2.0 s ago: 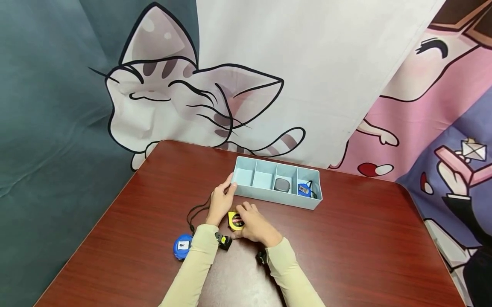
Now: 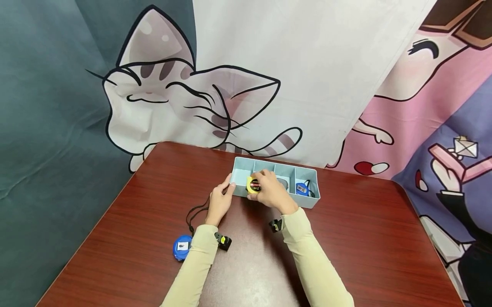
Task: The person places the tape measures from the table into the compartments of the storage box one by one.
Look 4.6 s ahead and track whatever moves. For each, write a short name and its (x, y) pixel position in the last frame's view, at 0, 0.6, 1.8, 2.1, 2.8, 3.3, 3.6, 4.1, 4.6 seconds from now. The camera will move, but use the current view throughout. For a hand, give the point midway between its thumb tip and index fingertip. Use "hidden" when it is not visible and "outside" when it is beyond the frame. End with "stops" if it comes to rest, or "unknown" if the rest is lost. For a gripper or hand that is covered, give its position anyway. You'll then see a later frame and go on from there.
right hand: (248, 188) (251, 179) (256, 181) (258, 182) (261, 182) (261, 183) (261, 183) (261, 182) (255, 181)

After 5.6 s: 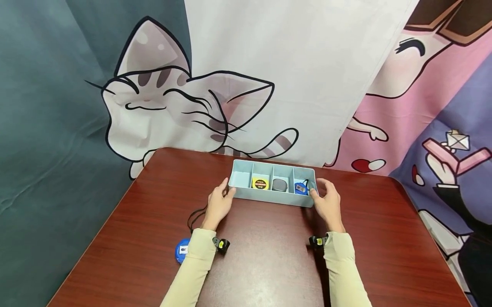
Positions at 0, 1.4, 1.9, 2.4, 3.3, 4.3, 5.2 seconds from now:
blue tape measure with black strap: (184, 251) (191, 251) (190, 251) (185, 245) (181, 228) (177, 206) (181, 186)
left hand: (231, 184) (195, 257) (196, 256) (190, 250) (187, 231) (184, 210) (191, 190)

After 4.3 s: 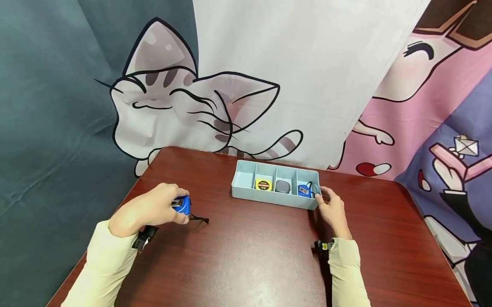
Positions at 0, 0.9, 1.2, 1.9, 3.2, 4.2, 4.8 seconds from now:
blue tape measure with black strap: (181, 205) (186, 185) (190, 176) (205, 159) (239, 152) (247, 171) (247, 174)
left hand: (188, 208) (195, 189) (198, 180) (212, 163) (245, 155) (251, 172) (251, 176)

